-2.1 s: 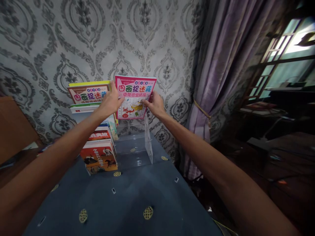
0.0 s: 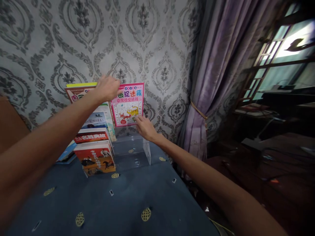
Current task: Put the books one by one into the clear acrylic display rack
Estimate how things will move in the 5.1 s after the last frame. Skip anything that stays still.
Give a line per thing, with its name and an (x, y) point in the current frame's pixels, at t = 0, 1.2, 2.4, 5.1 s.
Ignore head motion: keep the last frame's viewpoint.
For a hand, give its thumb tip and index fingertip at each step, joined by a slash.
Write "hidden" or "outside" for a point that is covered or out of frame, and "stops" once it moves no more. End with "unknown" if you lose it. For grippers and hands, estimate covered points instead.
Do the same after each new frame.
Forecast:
pink picture book with tiger cover: (127, 105) (127, 86) (126, 98) (128, 106)
left hand: (123, 91)/(119, 87) (121, 67)/(123, 65) (122, 84)/(123, 81) (123, 86)/(125, 81)
right hand: (138, 124)/(134, 122) (130, 121)/(128, 117) (142, 111)/(139, 112) (147, 106)/(144, 105)

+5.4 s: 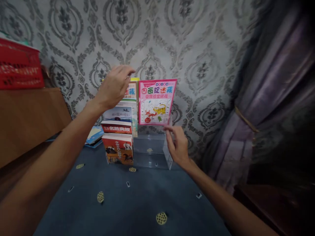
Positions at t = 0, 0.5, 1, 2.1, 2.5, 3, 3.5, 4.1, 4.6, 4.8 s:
blue fairy tale book: (95, 134) (95, 134) (89, 134) (66, 189) (71, 218) (75, 221) (77, 216) (74, 221) stops
left hand: (130, 78)/(138, 72) (85, 150)/(83, 141) (86, 143)/(92, 137) (78, 209)/(86, 202) (111, 227)/(115, 213) (83, 193)/(91, 184) (70, 192)/(76, 183) (52, 196)/(62, 186) (57, 192)/(64, 187) (66, 195)/(72, 191)
right hand: (168, 132)/(162, 128) (128, 198)/(124, 198) (128, 193)/(126, 195) (126, 194)/(125, 196) (99, 198)/(95, 191) (86, 202)/(92, 181) (105, 198)/(109, 180) (110, 201)/(112, 186) (110, 199)/(112, 184) (105, 193)/(106, 181)

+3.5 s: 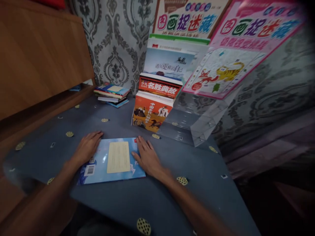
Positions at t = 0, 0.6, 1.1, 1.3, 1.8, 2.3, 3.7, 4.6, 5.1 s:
blue fairy tale book: (113, 159) (111, 163) (109, 163) (109, 163) (110, 164) (109, 159) (109, 186) (114, 184) (117, 186)
left hand: (100, 139)/(103, 134) (85, 138)/(92, 133) (90, 136)/(95, 134) (98, 140)/(102, 138) (128, 188)/(129, 161) (124, 174)/(122, 169) (130, 204)/(128, 191) (130, 209)/(129, 195) (118, 174)/(121, 156)
right hand: (132, 152)/(134, 139) (135, 155)/(136, 144) (136, 154)/(136, 143) (131, 148)/(130, 139) (130, 149)/(129, 140) (134, 146)/(129, 145) (85, 171)/(80, 160) (132, 182)/(128, 162) (133, 181)/(128, 163)

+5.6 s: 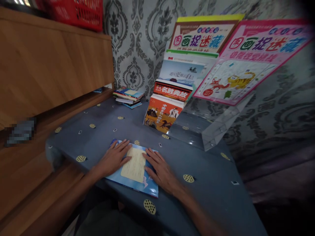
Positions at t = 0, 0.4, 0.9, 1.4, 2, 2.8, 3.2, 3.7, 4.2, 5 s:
blue fairy tale book: (132, 167) (133, 166) (130, 164) (140, 151) (142, 163) (141, 164) (140, 165) (141, 160) stops
left hand: (130, 157)/(132, 146) (133, 172)/(134, 156) (130, 186)/(136, 172) (133, 146)/(123, 157) (123, 145)/(123, 140) (126, 150)/(129, 145) (127, 150)/(129, 145) (163, 186)/(167, 170) (170, 216)/(177, 197) (170, 221)/(162, 219)
right hand: (145, 167)/(141, 154) (148, 162)/(146, 150) (150, 160)/(148, 149) (163, 154)/(158, 145) (152, 160)/(151, 156) (127, 143)/(130, 134) (145, 143)/(144, 136) (150, 137)/(146, 132) (145, 150)/(145, 140) (124, 161)/(121, 148)

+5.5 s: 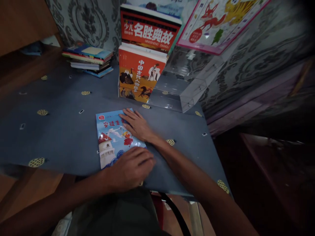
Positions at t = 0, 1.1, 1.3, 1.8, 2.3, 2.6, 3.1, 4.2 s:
blue fairy tale book: (120, 140) (120, 142) (120, 142) (118, 143) (118, 141) (122, 145) (130, 140) (116, 140)
left hand: (151, 167)/(154, 164) (117, 137)/(119, 123) (118, 131)/(119, 119) (117, 131)/(119, 118) (102, 119)/(97, 110) (104, 121)/(106, 121) (112, 109)/(119, 115) (106, 119)/(104, 104)
right hand: (121, 124)/(118, 115) (136, 141)/(131, 130) (136, 141)/(132, 129) (125, 158)/(121, 132) (133, 143)/(131, 131) (132, 143)/(133, 128) (146, 123)/(137, 120) (105, 122)/(98, 116)

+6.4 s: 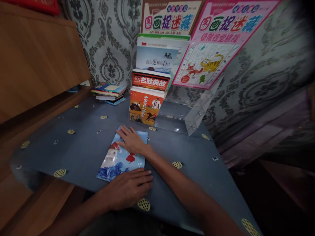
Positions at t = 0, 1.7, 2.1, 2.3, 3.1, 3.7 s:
blue fairy tale book: (124, 155) (137, 148) (145, 136) (143, 142) (149, 140) (155, 137)
left hand: (148, 192)/(155, 185) (127, 134)/(127, 136) (137, 131)/(129, 132) (133, 138)/(128, 136) (134, 135)/(130, 130) (139, 136)/(134, 136)
right hand: (115, 143)/(116, 132) (152, 147)/(143, 139) (164, 146)/(164, 131) (165, 150)/(162, 140) (173, 146)/(169, 143) (181, 142)/(177, 141)

